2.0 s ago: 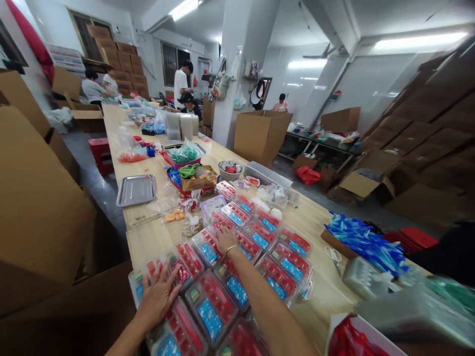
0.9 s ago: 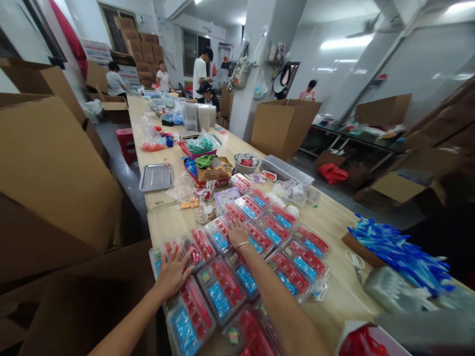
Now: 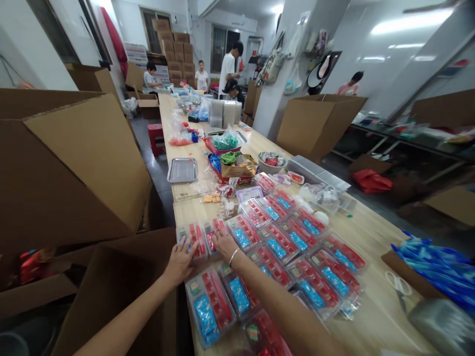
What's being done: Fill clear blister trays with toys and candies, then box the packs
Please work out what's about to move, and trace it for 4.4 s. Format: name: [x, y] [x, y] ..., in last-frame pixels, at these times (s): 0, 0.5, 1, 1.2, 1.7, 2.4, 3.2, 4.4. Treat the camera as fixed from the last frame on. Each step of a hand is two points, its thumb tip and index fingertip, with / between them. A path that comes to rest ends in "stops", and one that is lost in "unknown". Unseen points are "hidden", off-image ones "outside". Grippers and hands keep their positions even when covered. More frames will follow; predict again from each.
blister pack stack with blue candies: [190, 240] [187, 210] stops
blister pack stack with red candies: [215, 234] [209, 207] [211, 204] stops
blister pack stack with blue candies: [243, 232] [243, 232] [244, 232] [241, 228] [237, 217] [234, 216] stops
left hand: [190, 265]/[198, 242] [188, 229]/[193, 213] [233, 249]/[240, 234] [244, 247]/[247, 236] [247, 237]/[252, 220] [246, 232]/[255, 217] stops
right hand: [216, 242]/[213, 240] [208, 213]/[206, 211] [254, 224]/[249, 223] [252, 222]/[249, 220] [257, 221]/[252, 215] [282, 215]/[280, 211] [275, 212]/[272, 207] [306, 220]/[309, 217]

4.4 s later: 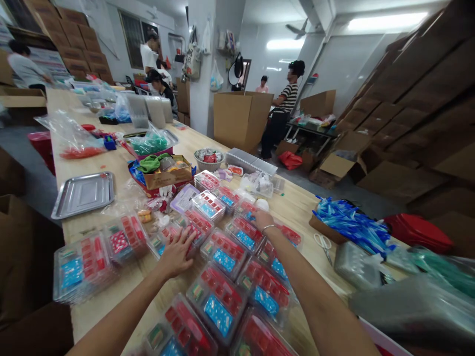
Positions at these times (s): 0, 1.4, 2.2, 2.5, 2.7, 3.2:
blister pack stack with blue candies: [168, 242] [173, 250] [169, 244] [170, 242] [173, 242] [172, 249]
left hand: [190, 260]/[197, 234] [130, 263]/[120, 241] [189, 243]/[191, 229] [191, 244]/[191, 231] [196, 250]/[191, 232] [178, 258]/[169, 234]

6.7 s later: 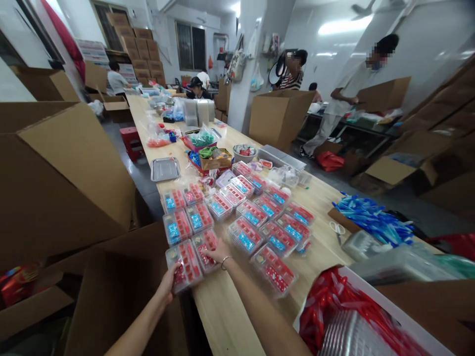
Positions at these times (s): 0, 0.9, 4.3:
blister pack stack with blue candies: [246, 235] [246, 236] [227, 220]
blister pack stack with red candies: [272, 270] [271, 267] [245, 251]
blister pack stack with blue candies: [278, 238] [278, 238] [260, 232]
left hand: [182, 264]/[185, 266] [250, 261]/[252, 242] [182, 261]/[164, 259]

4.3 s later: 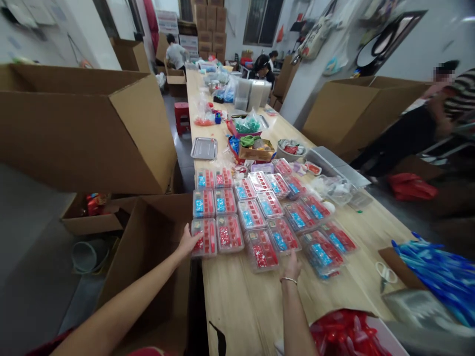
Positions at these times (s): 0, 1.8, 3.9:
left hand: [201, 232]/[187, 224] [204, 235]/[199, 217] [218, 221]/[204, 206]
right hand: [291, 248]/[290, 248] [263, 226]/[271, 219] [275, 235]/[284, 229]

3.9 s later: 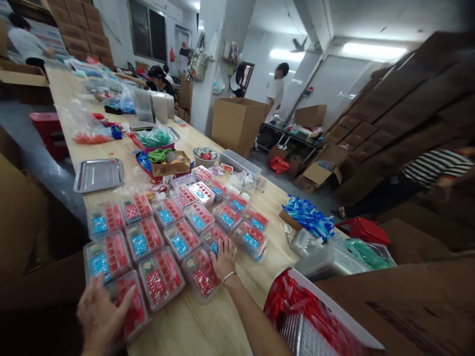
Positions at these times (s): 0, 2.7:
blister pack stack with blue candies: [250, 238] [259, 250]
left hand: [135, 281]/[108, 269] [258, 244]/[251, 235]
right hand: [213, 252]/[219, 240] [254, 214]/[257, 220]

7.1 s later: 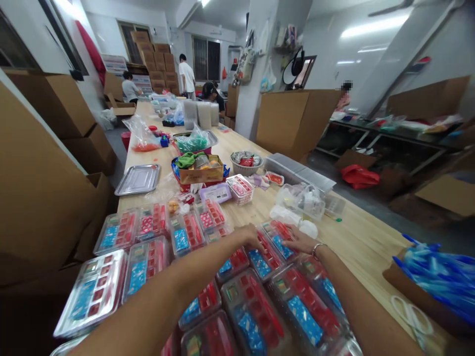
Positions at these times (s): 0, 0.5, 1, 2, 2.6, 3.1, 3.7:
blister pack stack with blue candies: hidden [280, 238] [284, 240] [294, 243] stops

